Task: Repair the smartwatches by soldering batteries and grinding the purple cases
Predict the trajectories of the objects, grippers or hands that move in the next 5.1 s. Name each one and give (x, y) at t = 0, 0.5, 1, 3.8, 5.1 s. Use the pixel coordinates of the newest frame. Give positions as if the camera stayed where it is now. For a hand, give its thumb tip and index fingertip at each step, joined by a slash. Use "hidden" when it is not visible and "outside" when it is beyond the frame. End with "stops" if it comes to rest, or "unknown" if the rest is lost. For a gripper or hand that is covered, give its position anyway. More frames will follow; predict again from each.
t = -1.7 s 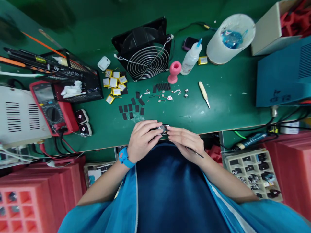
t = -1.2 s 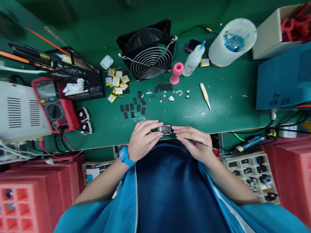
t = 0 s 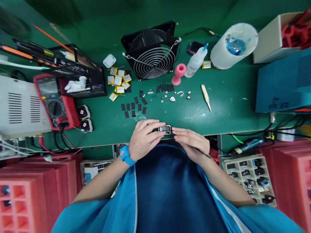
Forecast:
black tweezers: (195, 148) (194, 147) (194, 149) (195, 119) (190, 134)
left hand: (162, 134)/(165, 135) (162, 135)/(165, 135) (161, 134)/(167, 132) (160, 130)/(163, 126) (164, 133)/(161, 135)
right hand: (176, 142)/(173, 139) (176, 141)/(171, 140) (175, 142)/(171, 140) (183, 117)/(176, 117) (177, 134)/(175, 136)

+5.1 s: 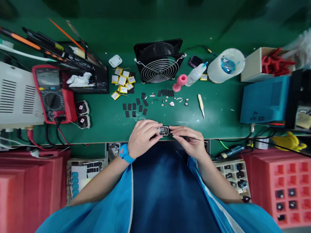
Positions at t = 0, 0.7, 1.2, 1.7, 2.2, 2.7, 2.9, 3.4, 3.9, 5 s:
open smartwatch body: (163, 131) (163, 131) (163, 130) (164, 130) (163, 130) (163, 130) (163, 129) (162, 131) (162, 131) (165, 140)
black tweezers: (187, 137) (187, 136) (190, 135) (190, 133) (189, 133) (190, 131) (190, 131) (201, 121) (196, 121) (196, 121)
left hand: (162, 135)/(159, 136) (162, 134)/(161, 135) (162, 135)/(162, 135) (162, 135)/(162, 135) (161, 135)/(162, 134) (162, 135)/(162, 134) (162, 135)/(162, 134) (161, 136)/(163, 128) (154, 133)/(154, 134) (154, 143)/(152, 146)
right hand: (174, 136)/(172, 137) (175, 137)/(173, 137) (175, 136)/(173, 136) (174, 136)/(173, 136) (174, 135)/(172, 136) (175, 134)/(173, 135) (176, 134)/(174, 134) (187, 124)/(185, 128) (162, 138)/(160, 131) (164, 149)/(170, 149)

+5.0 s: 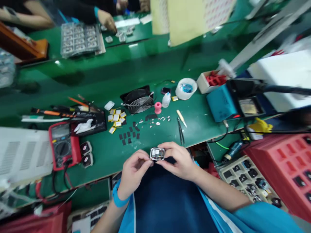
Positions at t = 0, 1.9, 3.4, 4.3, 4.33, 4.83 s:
black tweezers: (181, 132) (180, 124) (185, 134) (184, 139) (184, 138) (185, 136)
left hand: (150, 160)/(149, 163) (145, 152)/(145, 151) (148, 154)/(147, 156) (149, 154)/(147, 156) (149, 154)/(147, 155) (150, 154)/(150, 156)
right hand: (158, 162)/(162, 160) (177, 128)/(184, 131) (173, 138)/(173, 140) (171, 141)/(171, 140) (171, 141)/(171, 140) (172, 138)/(173, 139)

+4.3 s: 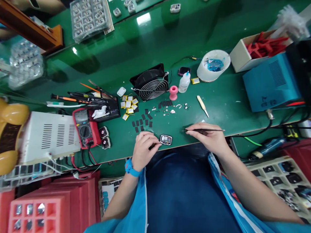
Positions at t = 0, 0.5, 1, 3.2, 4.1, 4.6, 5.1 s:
black tweezers: (204, 130) (207, 127) (204, 127) (196, 123) stops
thin solder wire: hidden hidden hidden hidden (30, 67) (24, 52) (7, 103)
left hand: (161, 143)/(159, 144) (162, 143)/(162, 145) (164, 143)/(163, 146) (83, 130)/(85, 132) (194, 165)/(183, 166) (179, 167)/(181, 156) (170, 165)/(174, 163)

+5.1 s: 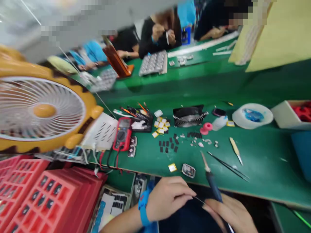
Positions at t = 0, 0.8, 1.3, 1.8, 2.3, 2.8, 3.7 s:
soldering iron: (215, 191) (241, 204) (236, 199) (237, 200) (255, 199) (244, 203) (233, 199)
thin solder wire: (104, 105) (138, 142) (137, 140) (139, 139) hidden hidden hidden
left hand: (194, 199)/(198, 199) (180, 169)/(181, 173) (181, 169)/(183, 173) (181, 168)/(183, 171) (172, 163)/(175, 163) (174, 167)/(178, 166) (180, 169)/(181, 172)
right hand: (206, 207)/(202, 208) (220, 199)/(222, 190) (214, 192)/(215, 184) (212, 192)/(215, 185) (232, 192)/(237, 187) (222, 195)/(224, 188) (212, 192)/(215, 187)

